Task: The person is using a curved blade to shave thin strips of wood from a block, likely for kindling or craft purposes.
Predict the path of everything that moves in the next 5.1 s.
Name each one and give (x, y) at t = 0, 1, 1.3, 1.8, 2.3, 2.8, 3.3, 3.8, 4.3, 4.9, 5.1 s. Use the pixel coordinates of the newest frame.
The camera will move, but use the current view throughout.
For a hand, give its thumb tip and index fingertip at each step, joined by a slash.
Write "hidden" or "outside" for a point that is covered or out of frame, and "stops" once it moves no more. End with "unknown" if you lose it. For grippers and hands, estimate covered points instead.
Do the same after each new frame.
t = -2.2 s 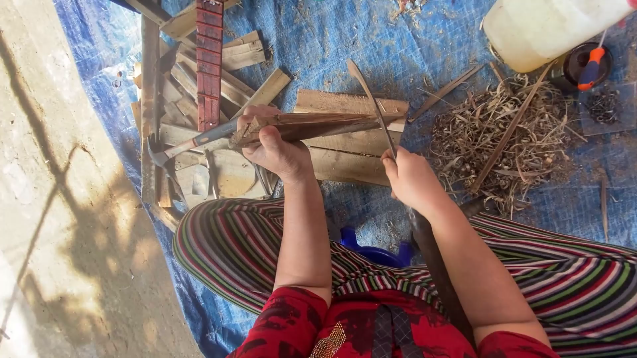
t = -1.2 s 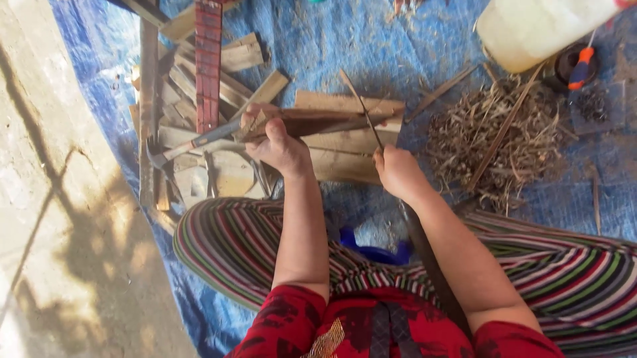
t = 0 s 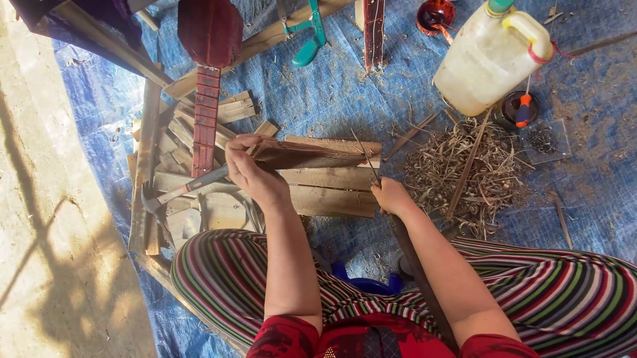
long-handled curved billhook: (403, 239) (408, 238) (402, 237) (346, 239) stops
broad split wooden plank: (304, 156) (301, 161) (302, 155) (309, 158) (304, 154) (323, 129) (310, 145) (320, 139) (341, 132) (252, 143) (238, 135)
narrow tapered wood strip: hidden hidden hidden hidden (309, 167) hidden hidden hidden (350, 170) (399, 187) (390, 149)
left hand: (231, 154)/(258, 146) (241, 147)/(250, 161) (239, 138)/(267, 130) (236, 177)/(302, 126) (295, 147)/(313, 142) (348, 145)/(307, 111) (290, 140)/(303, 118) (318, 137)/(323, 121) (336, 125)/(335, 114) (204, 118)/(202, 98) (207, 84)/(210, 77)
right hand: (375, 188)/(378, 187) (376, 185)/(379, 186) (372, 185)/(378, 184) (346, 168)/(359, 123) (316, 164)/(300, 146) (336, 146)/(351, 113) (330, 153)/(337, 106) (332, 176)/(325, 154) (349, 173)/(350, 160) (443, 160)/(439, 154) (441, 148)/(441, 143)

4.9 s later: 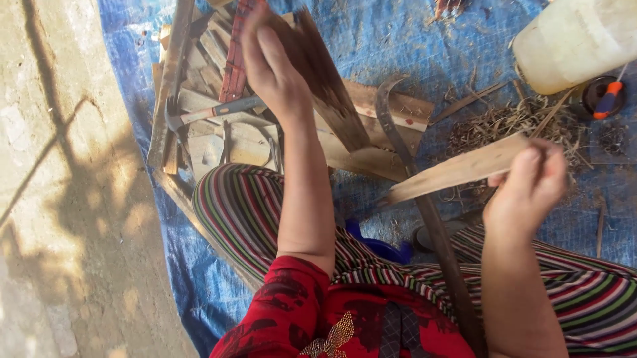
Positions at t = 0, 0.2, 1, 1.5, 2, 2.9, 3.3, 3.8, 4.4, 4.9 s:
long-handled curved billhook: (427, 211) (427, 211) (427, 211) (449, 215) (452, 216) (456, 226) (447, 223) (443, 221) (447, 223) (454, 226)
broad split wooden plank: (318, 80) (301, 66) (313, 140) stops
narrow tapered wood strip: (460, 169) (457, 123) (415, 113) (383, 58) (418, 91) (424, 93) (424, 94) (421, 91) (422, 93) (426, 95)
left hand: (265, 34)/(267, 7) outside (393, 87)/(388, 87) (375, 45)/(371, 50) (412, 89)/(410, 86) (422, 89)/(419, 88) (421, 92)/(418, 89) (418, 88)/(411, 88) (413, 86)/(410, 85) (423, 95)/(422, 96)
right hand: (526, 152)/(524, 143) (521, 136)/(522, 130) (450, 150)/(455, 145) (433, 171)/(435, 161) (432, 170)/(432, 169) (439, 169)/(442, 165) (430, 170)/(429, 167) (427, 171)/(424, 171) (436, 177)/(435, 178) (435, 171)/(441, 166)

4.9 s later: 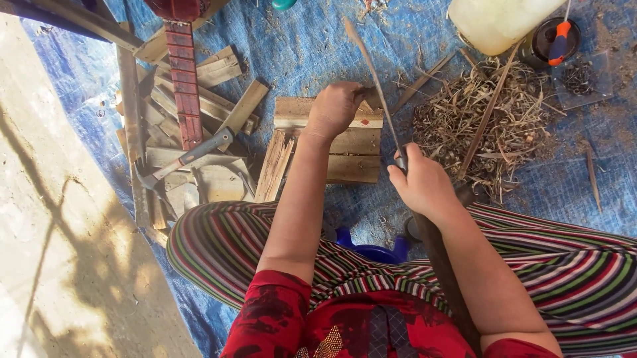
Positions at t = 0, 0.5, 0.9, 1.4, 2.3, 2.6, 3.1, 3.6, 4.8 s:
long-handled curved billhook: (423, 219) (425, 223) (435, 221) (433, 213) (429, 212) (420, 217) (417, 214) (426, 216) (440, 219)
narrow tapered wood strip: (365, 95) (367, 91) (380, 77) (385, 67) (364, 97) (366, 100) (358, 97) (345, 95) (345, 80)
left hand: (362, 97)/(362, 97) (366, 95)/(365, 96) (351, 102)/(341, 81) (344, 117)/(333, 94) (365, 100)/(365, 95) (367, 105)/(369, 99) (360, 96)/(351, 93) (337, 90)/(342, 85) (332, 67)/(331, 76)
right hand: (394, 167)/(401, 159) (393, 168)/(402, 160) (405, 166)/(413, 158) (404, 158)/(412, 153) (402, 161)/(401, 157) (398, 165)/(407, 155) (392, 168)/(404, 155) (402, 165)/(410, 158) (418, 176)/(433, 166)

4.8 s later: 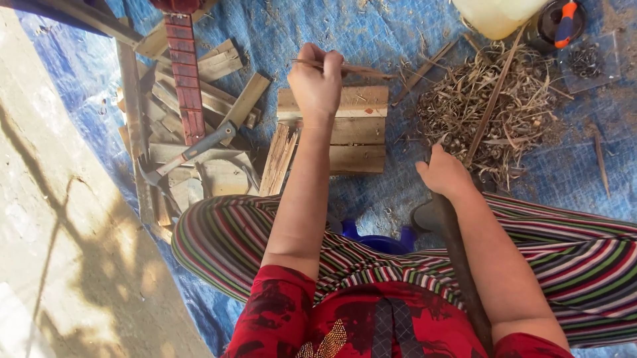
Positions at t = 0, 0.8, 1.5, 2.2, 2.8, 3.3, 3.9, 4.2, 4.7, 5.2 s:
long-handled curved billhook: (445, 209) (429, 206) (427, 208) (434, 213) (430, 212) (439, 223) (431, 214) (425, 204) (431, 202) (424, 207)
narrow tapered wood strip: (346, 69) (344, 78) (353, 78) (372, 85) (376, 87) (371, 86) (368, 86) (370, 85) (379, 77) (370, 79)
left hand: (332, 55)/(332, 65) (360, 77)/(350, 80) (359, 71)/(348, 73) (383, 87)/(373, 83) (383, 89)/(379, 85) (372, 86)/(362, 90) (373, 93)/(360, 99) (371, 93)/(361, 98) (347, 98)/(342, 87) (372, 84)/(369, 80)
right hand: (422, 166)/(437, 156) (403, 153)/(409, 147) (405, 158)/(414, 151) (402, 161)/(402, 154) (400, 159)/(405, 153) (405, 175)/(406, 163) (397, 164)/(398, 155) (394, 157)/(402, 147) (400, 152)/(405, 151) (399, 149)/(411, 140)

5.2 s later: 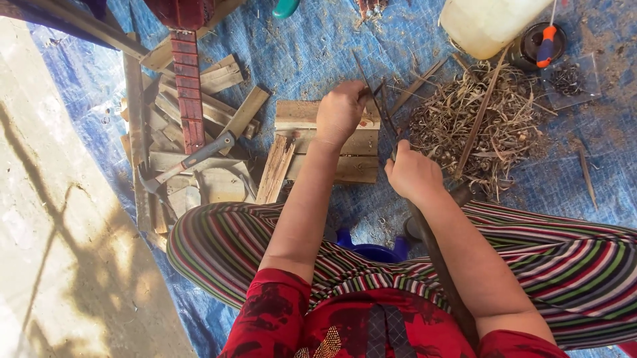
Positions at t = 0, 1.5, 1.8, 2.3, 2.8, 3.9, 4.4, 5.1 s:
long-handled curved billhook: (419, 217) (417, 208) (414, 214) (418, 211) (421, 213) (439, 235) (430, 226) (429, 217)
narrow tapered wood strip: (365, 93) (356, 98) (355, 101) (353, 102) (353, 98) (368, 105) (376, 102) (378, 103)
left hand: (367, 98)/(364, 94) (360, 97)/(356, 95) (358, 97)/(355, 95) (358, 97)/(351, 94) (357, 92)/(351, 90) (375, 106)/(370, 102) (381, 106)/(375, 102) (349, 123)/(340, 111)
right hand: (394, 160)/(406, 152) (390, 159)/(400, 146) (390, 164)/(402, 151) (392, 163)/(400, 151) (398, 165)/(409, 154) (402, 187)/(409, 167) (398, 174)/(405, 164) (394, 170)/(401, 164)

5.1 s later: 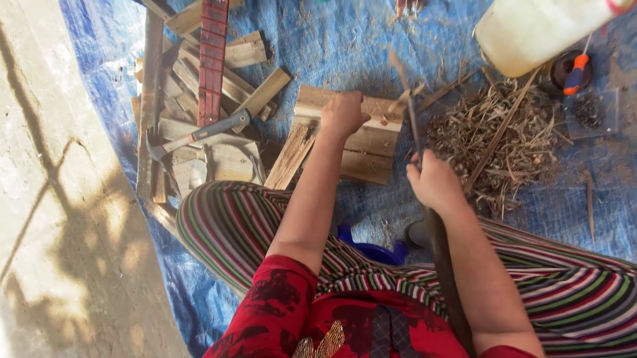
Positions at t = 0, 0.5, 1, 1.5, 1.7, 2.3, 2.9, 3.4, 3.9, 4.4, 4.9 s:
long-handled curved billhook: (435, 221) (438, 212) (439, 216) (452, 231) (456, 241) (475, 236) (438, 225) (442, 222) (434, 214) (431, 214) (437, 210)
narrow tapered wood strip: (402, 101) (416, 85) (446, 83) (443, 66) (440, 71) (430, 61) (366, 96) (375, 98) (383, 105) (379, 100) (418, 71)
left hand: (367, 118)/(359, 104) (380, 103)/(375, 91) (407, 97)/(402, 94) (422, 114)/(426, 116) (427, 121)/(432, 121) (423, 103)/(421, 91) (367, 100)/(367, 91) (376, 102)/(380, 94) (383, 107)/(386, 104) (388, 104)/(384, 101) (360, 103)/(359, 69)
right hand: (408, 170)/(415, 165) (415, 180)/(411, 178) (415, 168)/(412, 172) (439, 177)/(445, 171) (443, 182)/(449, 176) (463, 184)/(470, 181) (419, 177)/(420, 180) (423, 170)/(424, 169) (414, 148)/(420, 146) (410, 152)/(413, 156) (413, 149)/(411, 153)

